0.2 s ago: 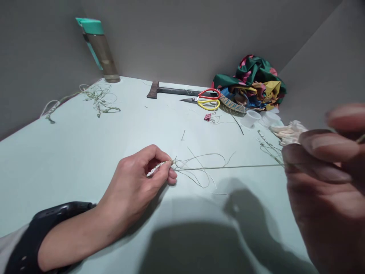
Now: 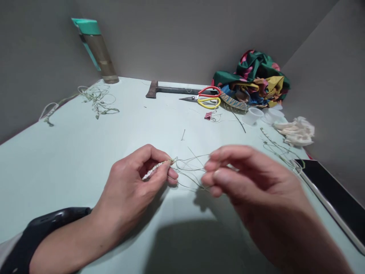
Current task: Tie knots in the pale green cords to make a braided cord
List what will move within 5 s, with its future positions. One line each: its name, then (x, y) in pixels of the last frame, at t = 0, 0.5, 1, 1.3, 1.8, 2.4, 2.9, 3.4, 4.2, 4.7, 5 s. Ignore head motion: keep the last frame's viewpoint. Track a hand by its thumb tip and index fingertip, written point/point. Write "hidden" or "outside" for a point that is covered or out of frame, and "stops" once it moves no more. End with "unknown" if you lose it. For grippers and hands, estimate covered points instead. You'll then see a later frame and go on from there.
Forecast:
pale green and white braided cord: (171, 161) (175, 164) (176, 167) (177, 170) (177, 174) (180, 175) (181, 176) (182, 179) (185, 181) stops
left hand: (170, 163)/(172, 170) (168, 166)/(174, 172) (170, 170)/(176, 175) (170, 170)/(173, 177) (167, 176)/(176, 179) (173, 175)/(182, 186) (190, 175)/(179, 178) (173, 180)/(175, 187) (189, 177)/(179, 190) stops
right hand: (205, 174)/(217, 158) (173, 202)/(181, 208) (158, 205)/(167, 211) (176, 217)/(189, 224) (176, 198)/(178, 203) (199, 170)/(191, 180) (194, 173)/(190, 191) (194, 171)/(189, 184) (201, 171)/(192, 178) (192, 174)/(185, 205) (191, 175)/(184, 207)

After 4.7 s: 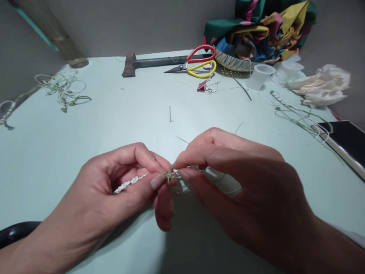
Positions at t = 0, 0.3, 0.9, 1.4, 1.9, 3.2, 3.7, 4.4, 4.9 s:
pale green and white braided cord: (168, 176) (168, 176) (169, 177) (167, 175) (158, 161) (161, 169) (165, 177) (163, 186) (173, 187)
left hand: (173, 171)/(160, 191) (172, 169)/(161, 191) (171, 171)/(164, 192) (173, 169)/(163, 188) (164, 154)/(152, 173) (168, 160)/(156, 180) (167, 167)/(154, 183) (176, 176)/(165, 201) (178, 185)/(165, 204)
right hand: (176, 166)/(171, 210) (175, 168)/(169, 213) (180, 165)/(174, 186) (190, 159)/(191, 172) unknown

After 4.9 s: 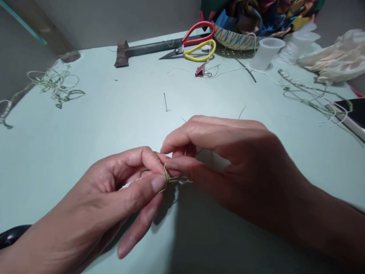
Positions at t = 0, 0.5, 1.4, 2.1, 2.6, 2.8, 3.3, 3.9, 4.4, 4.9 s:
pale green and white braided cord: (167, 177) (170, 195) (152, 167) (161, 168) (160, 171) (163, 172) (165, 169) (168, 174) stops
left hand: (171, 174)/(159, 195) (177, 182)/(175, 202) (155, 162)/(148, 178) unknown
right hand: (172, 152)/(169, 177) (181, 141)/(166, 157) (147, 200)/(159, 222) (160, 215)/(150, 214) (163, 155)/(160, 167) (169, 150)/(171, 172) (180, 160)/(166, 172) (167, 137)/(174, 162) (166, 131)/(173, 157) (168, 132)/(173, 159)

